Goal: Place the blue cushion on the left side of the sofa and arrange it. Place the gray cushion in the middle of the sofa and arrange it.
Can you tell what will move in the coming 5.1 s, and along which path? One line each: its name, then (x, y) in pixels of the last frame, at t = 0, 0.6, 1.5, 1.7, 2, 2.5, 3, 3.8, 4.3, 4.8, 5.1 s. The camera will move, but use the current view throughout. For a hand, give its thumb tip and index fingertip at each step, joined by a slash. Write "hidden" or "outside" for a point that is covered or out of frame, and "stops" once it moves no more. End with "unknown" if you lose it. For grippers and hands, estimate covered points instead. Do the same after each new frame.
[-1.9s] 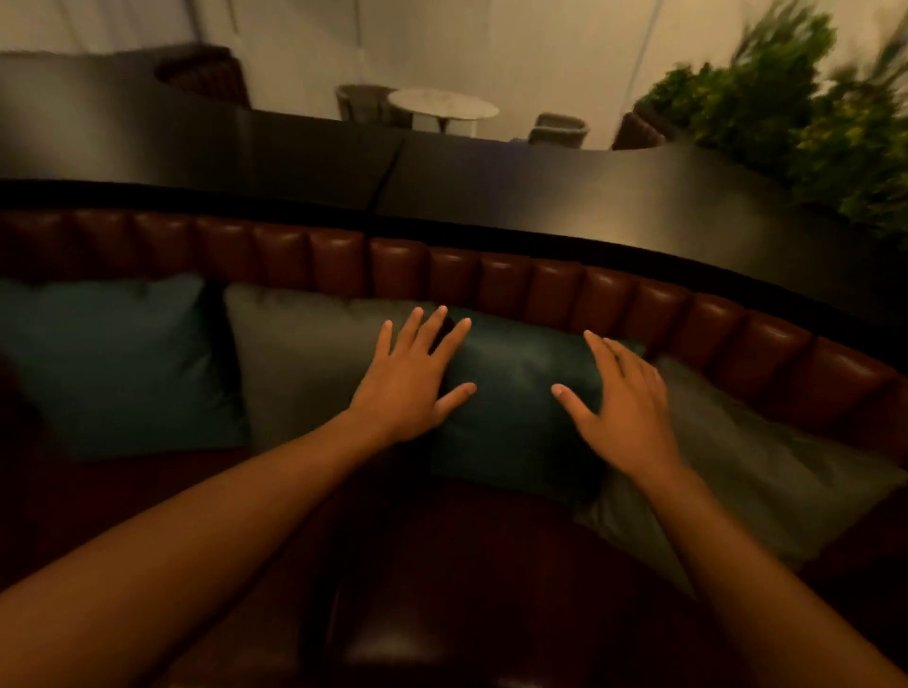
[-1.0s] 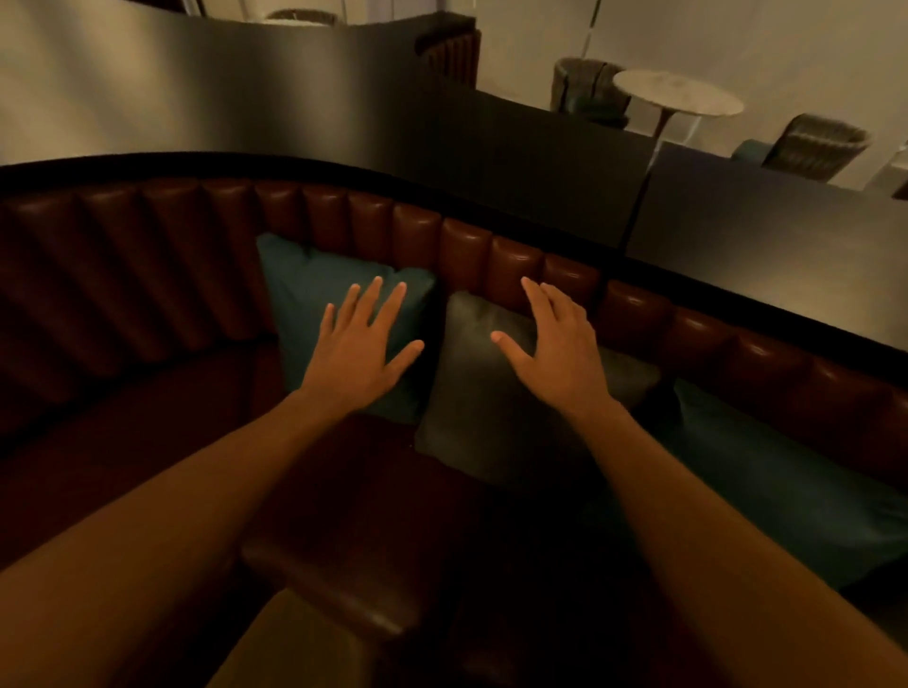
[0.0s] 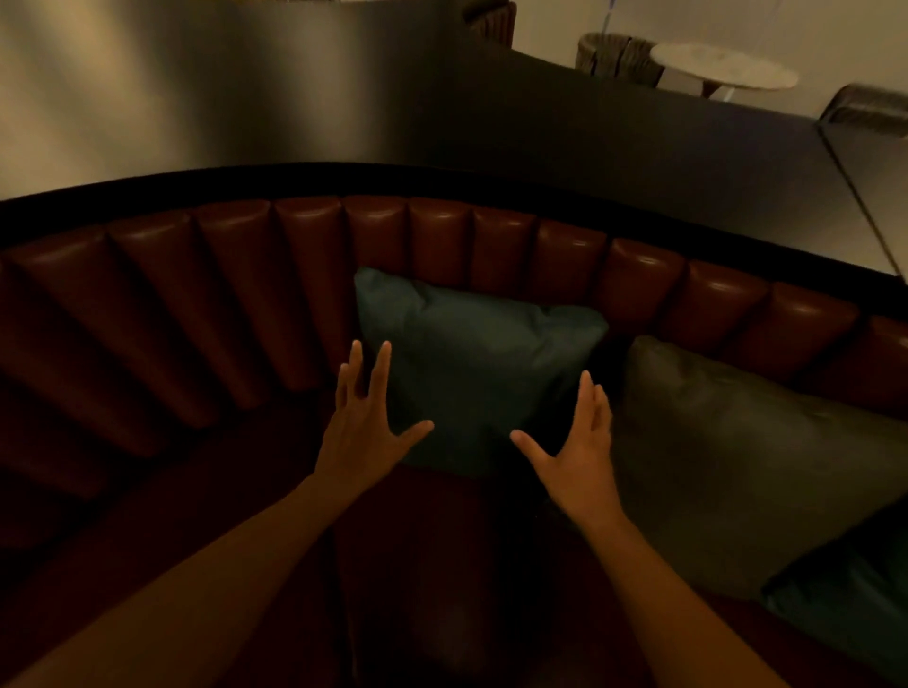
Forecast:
blue cushion: (472, 373) (472, 367) (278, 367) (237, 379) (240, 384) (244, 383) (263, 401) (249, 396) (259, 396) stops
left hand: (434, 424)/(382, 340) (431, 387)/(366, 312) (211, 402)/(100, 357) (168, 417)/(38, 379) (166, 418)/(45, 382) (199, 403)/(153, 317) (170, 357)/(163, 313) (179, 373)/(163, 319) (239, 386)/(230, 313) (552, 453)/(533, 370) (707, 472)/(661, 370)
right hand: (513, 431)/(589, 372) (490, 409)/(577, 366) (294, 398)/(353, 327) (258, 405)/(315, 329) (253, 408)/(311, 329) (211, 387)/(221, 305) (217, 345)/(222, 307) (226, 359)/(229, 309) (275, 370)/(275, 309) (623, 396)/(656, 364) (760, 470)/(815, 432)

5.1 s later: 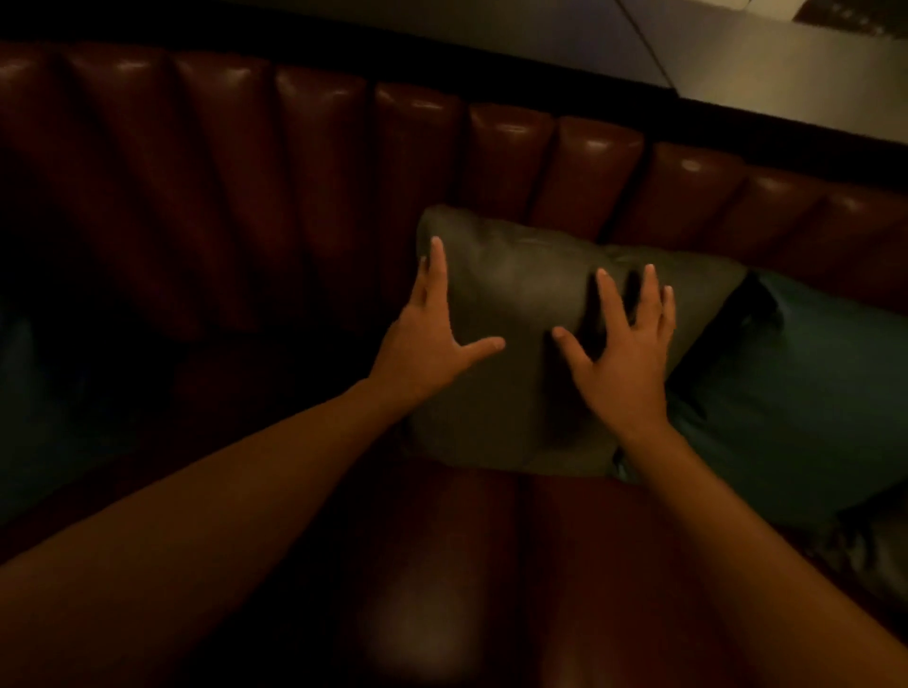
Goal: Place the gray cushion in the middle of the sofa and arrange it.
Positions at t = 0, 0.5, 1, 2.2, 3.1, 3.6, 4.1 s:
gray cushion: (546, 348) (537, 346) (450, 308) (393, 299) (380, 306) (369, 313) (364, 322)
left hand: (507, 344)/(438, 234) (498, 348)/(406, 264) (381, 323)/(306, 254) (288, 307)/(220, 243) (287, 297)/(228, 220) (334, 318)/(315, 220) (375, 315)/(354, 229)
right hand: (562, 330)/(606, 274) (601, 372)/(696, 327) (481, 358)/(567, 312) (409, 333)/(497, 285) (385, 323)/(471, 256) (363, 292)/(402, 215) (417, 309)/(448, 228)

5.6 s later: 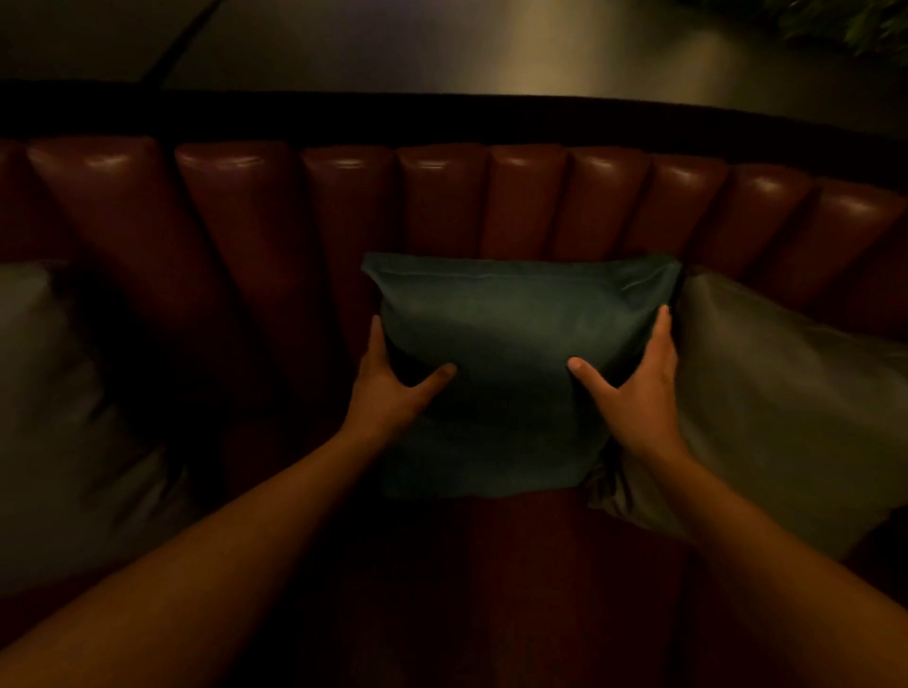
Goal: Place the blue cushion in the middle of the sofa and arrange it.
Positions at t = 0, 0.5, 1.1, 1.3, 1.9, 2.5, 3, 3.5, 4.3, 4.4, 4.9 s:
blue cushion: (511, 372) (512, 369) (426, 356) (415, 360) (473, 364) (471, 364) (456, 361) (431, 362) (433, 361) (428, 356) (423, 365)
left hand: (459, 365)/(391, 309) (461, 371)/(389, 307) (346, 376)/(295, 328) (329, 381)/(272, 334) (402, 374)/(340, 322) (438, 382)/(412, 285) (387, 361)/(347, 308) (353, 365)/(304, 287) (410, 392)/(376, 282) (411, 386)/(377, 279) (433, 367)/(400, 272)
right hand: (573, 364)/(664, 311) (570, 365)/(657, 322) (470, 371)/(559, 316) (460, 368)/(547, 317) (523, 374)/(608, 327) (469, 361)/(507, 283) (445, 365)/(480, 297) (426, 364)/(451, 298) (426, 363)/(450, 283) (427, 357)/(451, 278) (459, 346)/(491, 277)

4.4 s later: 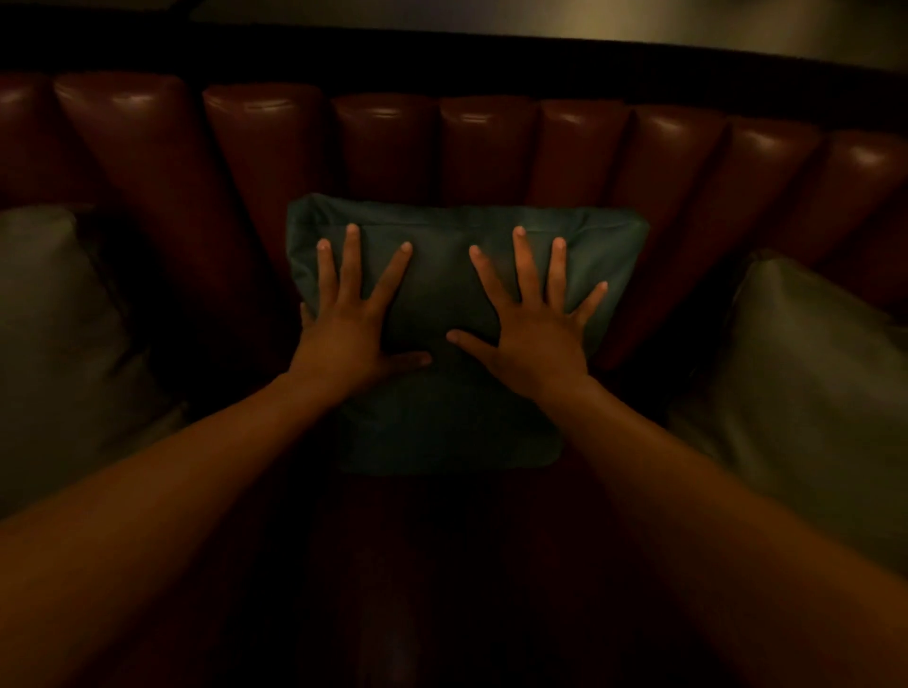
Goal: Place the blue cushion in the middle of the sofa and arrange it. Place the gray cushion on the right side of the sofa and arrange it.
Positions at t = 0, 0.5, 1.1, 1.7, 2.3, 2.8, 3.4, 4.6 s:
blue cushion: (454, 333) (447, 342) (420, 320) stops
gray cushion: (802, 397) (802, 397) (802, 397) (802, 397) outside outside outside outside
left hand: (433, 361)/(405, 244) (458, 342)/(429, 235) (718, 405)/(700, 293) outside/(852, 267) (875, 418)/(767, 292) (833, 390)/(727, 288) (833, 397)/(751, 311) outside
right hand: (452, 331)/(484, 247) (487, 321)/(529, 247) (791, 391)/(875, 323) outside outside outside outside outside

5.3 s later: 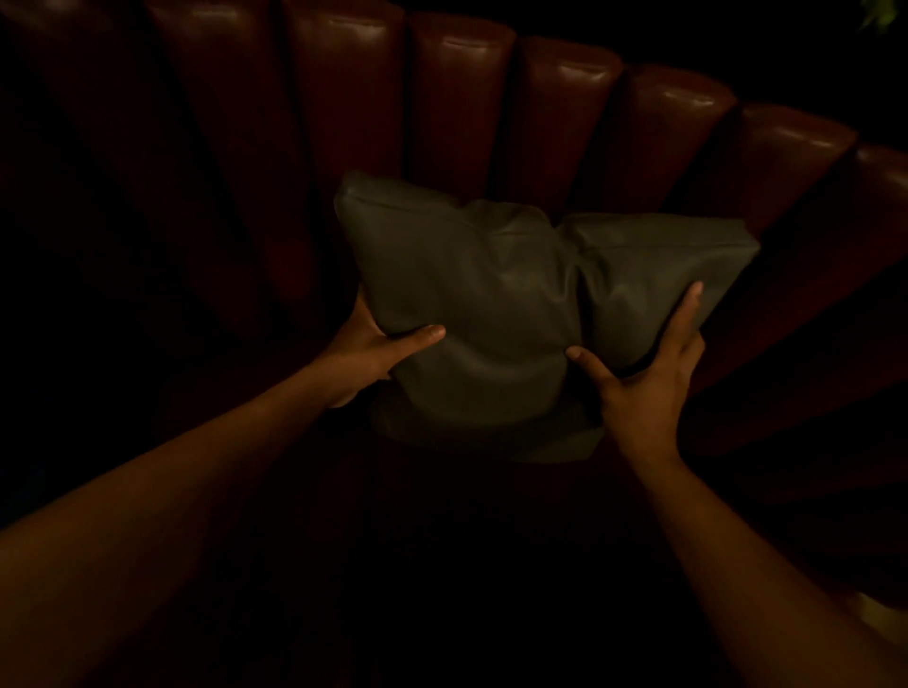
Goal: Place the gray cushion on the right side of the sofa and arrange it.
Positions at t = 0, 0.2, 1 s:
left hand: (444, 327)/(395, 267) (441, 309)/(386, 248) (506, 331)/(491, 224)
right hand: (571, 345)/(700, 286) (567, 342)/(703, 276) (523, 295)/(569, 226)

